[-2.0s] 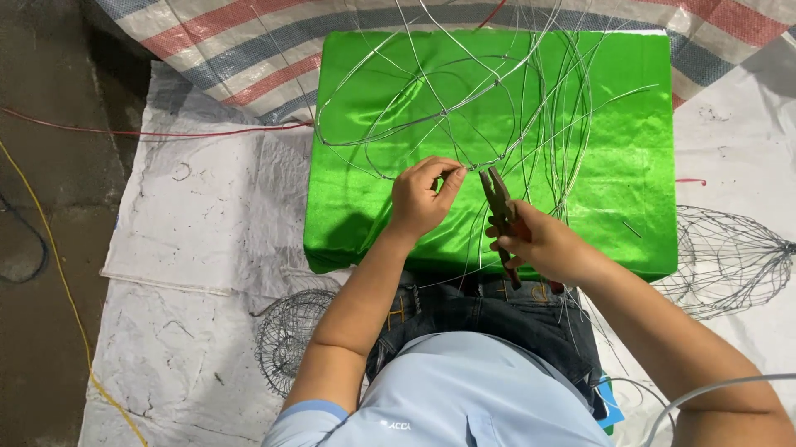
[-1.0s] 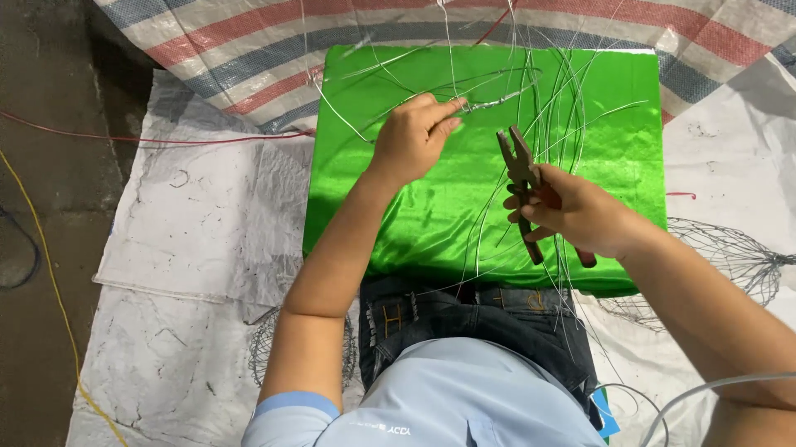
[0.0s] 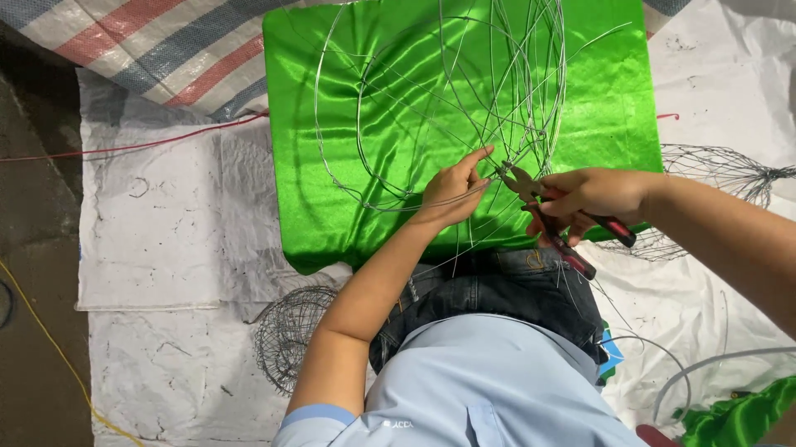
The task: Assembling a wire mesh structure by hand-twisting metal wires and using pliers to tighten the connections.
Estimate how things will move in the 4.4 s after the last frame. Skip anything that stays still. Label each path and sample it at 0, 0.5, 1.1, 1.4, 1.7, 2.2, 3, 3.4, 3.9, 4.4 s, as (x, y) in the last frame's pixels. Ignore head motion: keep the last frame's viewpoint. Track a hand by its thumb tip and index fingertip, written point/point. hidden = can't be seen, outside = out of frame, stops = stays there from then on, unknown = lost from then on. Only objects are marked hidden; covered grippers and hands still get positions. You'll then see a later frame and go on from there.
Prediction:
red-and-black handled pliers: (550, 207) (537, 210) (492, 197) (473, 191) (510, 171) (495, 171) (484, 10) outside outside outside
round wire hoop frame: (433, 109) (430, 111) (393, 82) (366, 62) (363, 41) (353, 46) (366, 101) (379, 12) outside outside
left hand: (482, 181)/(488, 151) (481, 183)/(486, 150) (439, 165)/(462, 125) (413, 161)/(441, 116) (364, 126)/(377, 100) (390, 133)/(392, 108) (340, 170)/(298, 130) (382, 155)/(356, 128) (368, 61)/(342, 37) (339, 42)/(311, 15)
right hand: (543, 206)/(529, 200) (531, 211)/(514, 206) (491, 209)/(487, 207) (475, 210)/(457, 197) (504, 200)/(480, 170) (495, 199)/(468, 165) (475, 46)/(450, 4) outside outside outside

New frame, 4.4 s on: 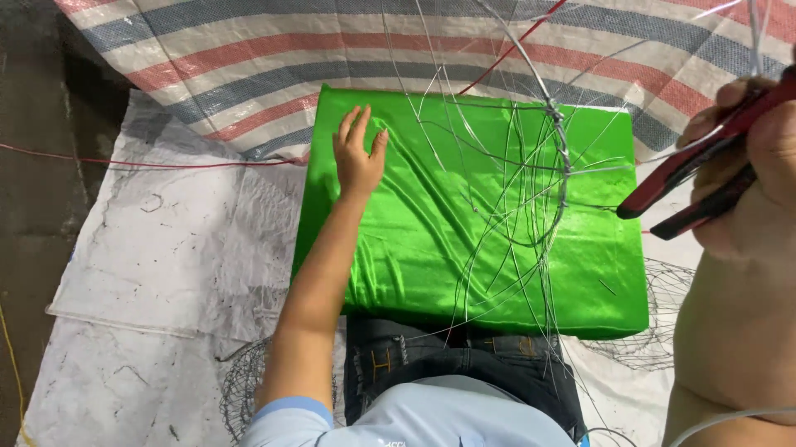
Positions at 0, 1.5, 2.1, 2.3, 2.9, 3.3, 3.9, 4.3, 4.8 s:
red-and-black handled pliers: (721, 149) (605, 176) (640, 178) (647, 184) (651, 196) (652, 195) (613, 159) (539, 181) (587, 212)
round wire hoop frame: (553, 130) (483, 135) (521, 123) (526, 124) (529, 129) (519, 139) (470, 137) (438, 131) (451, 137)
left hand: (386, 133)/(368, 109) (496, 228)/(468, 177) (513, 219)/(484, 147) (514, 209)/(502, 165) (411, 125)/(411, 117) (390, 114)/(391, 109) (350, 129)/(326, 114) (432, 203)/(401, 156) (458, 219)/(442, 172)
right hand: (784, 112)/(759, 83) (596, 181)/(605, 147) (648, 169)/(650, 146) (655, 175)/(656, 155) (651, 192)/(658, 172) (646, 195)/(657, 167) (604, 162)/(618, 125) (531, 185)/(544, 155) (579, 241)/(577, 201)

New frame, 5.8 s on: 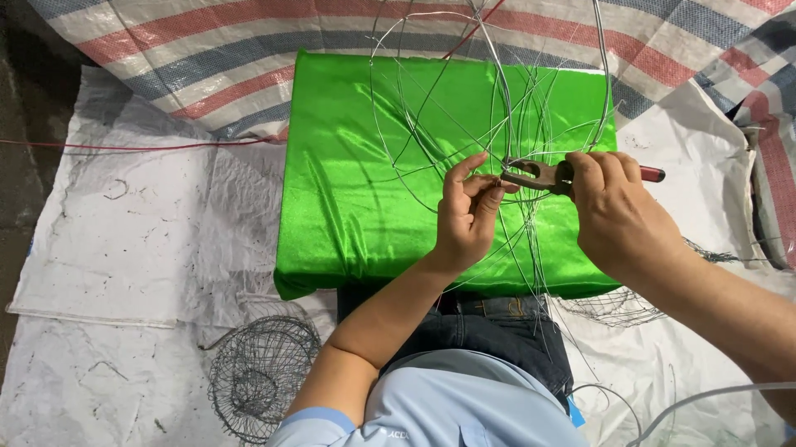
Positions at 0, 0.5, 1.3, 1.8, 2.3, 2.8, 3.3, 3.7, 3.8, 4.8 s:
red-and-black handled pliers: (566, 176) (562, 182) (553, 196) (565, 194) (564, 194) (567, 197) (565, 198) (567, 201) stops
round wire hoop frame: (491, 106) (494, 108) (505, 105) (507, 105) (508, 105) (509, 106) (513, 105) (516, 105) (515, 106) (507, 110)
left hand: (503, 193)/(484, 157) (502, 197)/(486, 162) (513, 202)/(497, 165) (513, 202)/(499, 169) (514, 205)/(499, 171) (519, 209)/(504, 175) (515, 207)/(499, 172) (517, 209)/(504, 174) (519, 210)/(505, 176) (524, 207)/(511, 180)
right hand: (582, 193)/(578, 155) (567, 196)/(571, 160) (565, 221)/(566, 188) (575, 222)/(580, 187) (567, 212)/(582, 191) (564, 215)/(587, 197) (564, 217)/(587, 200) (570, 225)/(583, 202) (568, 224)/(582, 202) (579, 216)/(609, 214)

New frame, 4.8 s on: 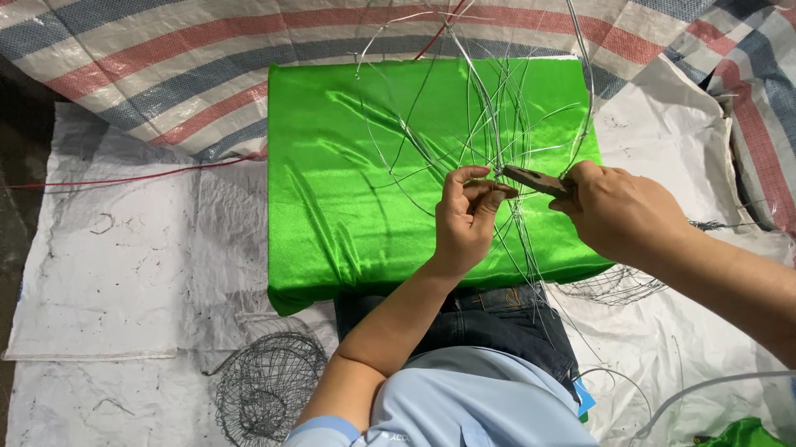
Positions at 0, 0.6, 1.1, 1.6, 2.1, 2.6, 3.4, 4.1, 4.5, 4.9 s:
red-and-black handled pliers: (550, 186) (549, 196) (521, 250) (494, 254) (496, 256) (500, 256) (495, 267) (496, 270) (495, 271) (489, 275)
round wire hoop frame: (475, 102) (462, 98) (447, 96) (442, 102) (445, 104) (457, 107) (464, 108) (486, 109) (500, 115) (472, 110)
left hand: (502, 196)/(486, 171) (495, 191)/(487, 174) (472, 187)/(482, 179) (447, 195)/(460, 194) (451, 200)/(467, 210) (457, 203)/(469, 219) (453, 211)/(480, 194) (464, 228)/(480, 190) (464, 229)/(481, 191) (439, 234)/(457, 194)
right hand: (558, 199)/(586, 195) (549, 228)/(550, 214) (524, 248)/(489, 247) (502, 247)/(468, 255) (499, 244)/(473, 263) (496, 242)/(472, 260) (499, 260)/(468, 270) (492, 249)/(473, 272) (484, 257)/(473, 277) (477, 286)/(467, 291)

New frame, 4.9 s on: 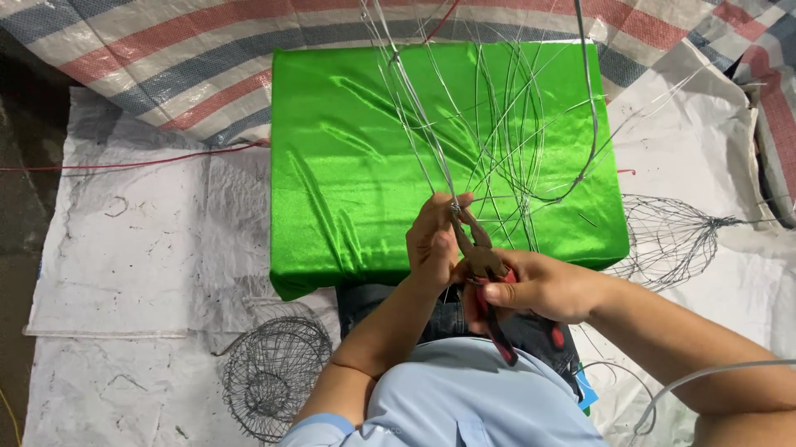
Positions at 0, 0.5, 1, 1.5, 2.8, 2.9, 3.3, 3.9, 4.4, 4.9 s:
red-and-black handled pliers: (493, 278) (569, 252) (539, 147) (480, 125) (527, 156) (532, 152) (540, 141) (434, 169) (415, 181) (455, 178)
round wire hoop frame: (483, 106) (342, 78) (331, 80) (366, 100) (417, 102) (417, 98) (405, 117) (349, 122) (368, 97) (379, 100)
left hand: (444, 233)/(464, 192) (311, 168)/(328, 158) (236, 171)/(232, 156) (258, 168)/(266, 159) (283, 106)/(298, 84) (289, 107)/(302, 86) (307, 106)/(323, 89) (232, 211)/(240, 196) (387, 186)/(365, 152) (412, 155)/(424, 114)
right hand: (480, 289)/(470, 292) (566, 268)/(533, 240) (540, 130)/(526, 118) (467, 117)/(460, 96) (508, 150)/(511, 136) (512, 144)/(513, 131) (524, 133)/(521, 114) (406, 175)/(408, 155) (387, 185)/(391, 174) (435, 192)/(421, 163)

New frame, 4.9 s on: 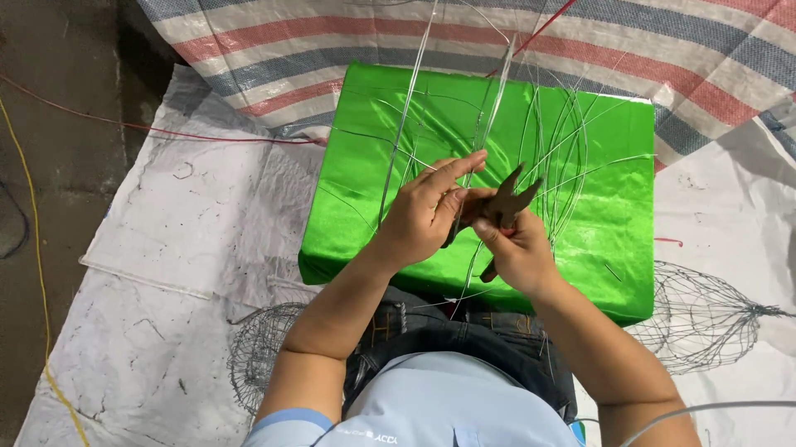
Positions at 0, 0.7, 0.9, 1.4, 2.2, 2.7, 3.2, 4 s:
red-and-black handled pliers: (500, 217) (558, 162) (550, 175) (558, 231) (504, 251) (518, 252) (658, 90) (552, 111)
round wire hoop frame: (445, 134) (468, 134) (474, 134) (478, 133) (479, 141) (487, 140) (478, 82) (450, 129)
left hand: (465, 187)/(484, 153) (460, 193)/(484, 150) (478, 197)/(500, 137) (479, 184)/(504, 137) (486, 198)/(512, 166) (491, 193)/(519, 160) (494, 60)/(508, 41) (505, 132)/(494, 101)
right hand: (478, 227)/(470, 197) (517, 177)/(523, 160) (509, 184)/(516, 170) (536, 243)/(530, 211) (502, 254)/(480, 244) (518, 260)/(493, 253) (610, 122)/(622, 89) (512, 132)/(522, 120)

